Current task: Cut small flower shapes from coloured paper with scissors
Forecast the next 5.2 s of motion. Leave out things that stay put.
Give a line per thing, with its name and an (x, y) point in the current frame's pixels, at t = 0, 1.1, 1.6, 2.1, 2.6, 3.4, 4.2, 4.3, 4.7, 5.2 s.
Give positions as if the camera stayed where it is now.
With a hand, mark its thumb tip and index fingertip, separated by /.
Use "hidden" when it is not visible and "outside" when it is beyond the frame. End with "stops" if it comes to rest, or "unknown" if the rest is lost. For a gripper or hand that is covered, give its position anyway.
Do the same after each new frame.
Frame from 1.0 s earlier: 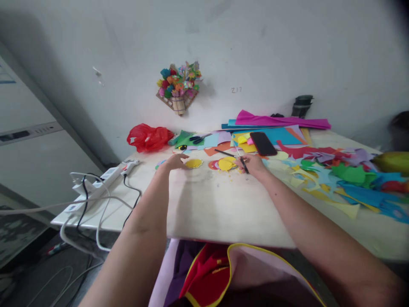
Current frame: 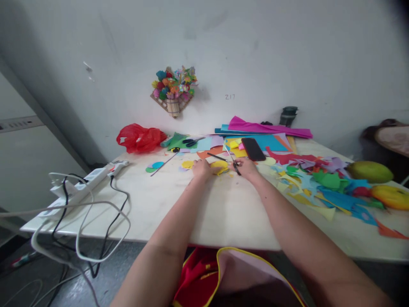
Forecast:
black-handled scissors: (233, 163) (229, 168) (231, 167) (230, 172) (240, 172) stops
yellow paper circle: (217, 166) (217, 166) (213, 160) (217, 161) (223, 167) (225, 162) (223, 164) stops
left hand: (221, 169)/(210, 166) (215, 169)/(211, 167) (213, 161)/(208, 161) (218, 162)/(212, 165) (228, 169)/(221, 170) (225, 161)/(219, 165) (222, 162)/(220, 164) stops
right hand: (229, 168)/(232, 164) (228, 172)/(230, 166) (231, 171)/(235, 167) (232, 165)/(232, 165) (225, 165)/(227, 168) (240, 154)/(238, 157) (251, 171)/(248, 165) stops

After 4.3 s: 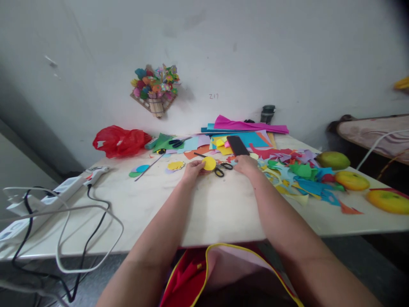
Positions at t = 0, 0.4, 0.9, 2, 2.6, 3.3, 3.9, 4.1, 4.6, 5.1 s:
right hand: (238, 167)/(234, 162) (238, 164)/(236, 162) (238, 166)/(235, 163) (214, 163)/(212, 166) (215, 159)/(214, 158) (209, 161)/(217, 164) (210, 160)/(217, 163) (210, 161)/(216, 163) (214, 153)/(215, 162) (214, 156)/(215, 160)

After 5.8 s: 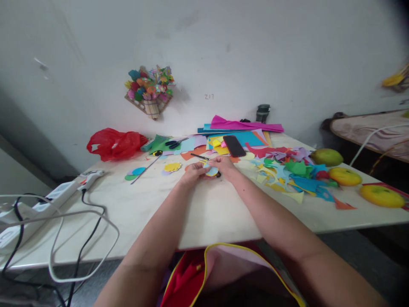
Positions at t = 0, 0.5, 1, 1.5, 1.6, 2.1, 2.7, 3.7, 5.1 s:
light blue paper circle: (211, 169) (211, 168) (207, 164) (207, 164) (207, 164) (207, 163) (207, 164) (206, 162) (201, 161)
left hand: (213, 168)/(208, 169) (213, 168)/(209, 169) (210, 164)/(205, 166) (210, 164)/(204, 166) (210, 164)/(204, 166) (210, 165)/(204, 166) (211, 164)/(207, 164) (208, 162)/(205, 163) (205, 160)/(202, 161)
right hand: (206, 162)/(211, 163) (205, 161)/(211, 164) (205, 163)/(217, 167) (205, 162)/(216, 167) (205, 162)/(216, 167) (204, 162)/(215, 167) (204, 161)/(215, 166) (204, 160)/(215, 166) (214, 162)/(213, 162)

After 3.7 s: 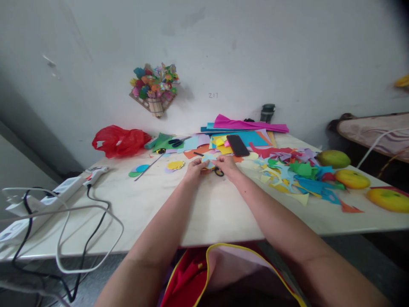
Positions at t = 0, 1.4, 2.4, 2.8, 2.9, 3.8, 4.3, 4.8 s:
black-handled scissors: (219, 171) (219, 171) (215, 165) (215, 165) (214, 165) (219, 159) stops
light blue paper circle: (209, 160) (204, 159) (199, 159) (198, 159) (198, 158) (202, 161) (207, 166) (208, 167)
left hand: (211, 160)/(208, 162) (208, 159)/(206, 160) (202, 157)/(199, 159) (201, 157)/(198, 159) (201, 157)/(199, 159) (205, 161)/(202, 161) (209, 166)/(207, 166) (210, 166)/(207, 167)
right hand: (207, 159)/(218, 165) (217, 161)/(216, 161) (219, 168)/(219, 162) (221, 169)/(217, 162) (221, 168)/(217, 162) (211, 163)/(214, 160) (210, 162)/(213, 156) (209, 163)/(212, 156)

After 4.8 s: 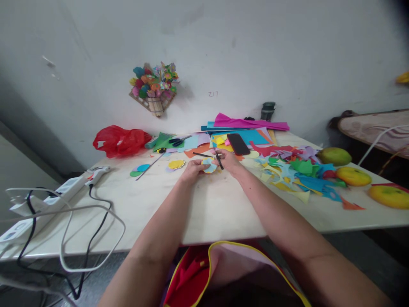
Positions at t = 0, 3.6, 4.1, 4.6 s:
black-handled scissors: (218, 157) (204, 167) (204, 167) (207, 166)
light blue paper circle: (209, 166) hidden hidden (192, 154)
right hand: (210, 162)/(212, 155) (195, 165)/(201, 169) (196, 165)/(201, 170) (200, 164)/(205, 170)

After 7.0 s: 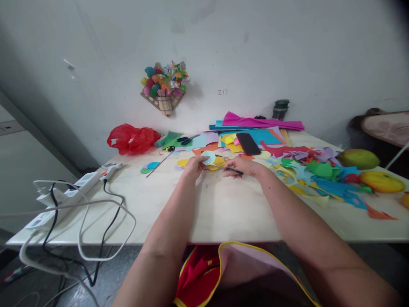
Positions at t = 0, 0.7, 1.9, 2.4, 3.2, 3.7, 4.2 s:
light blue paper circle: (208, 158) (208, 158) (201, 152) (204, 153) stops
left hand: (208, 157)/(206, 156) (208, 157)/(205, 156) (201, 152)/(199, 152) (204, 152)/(202, 153) stops

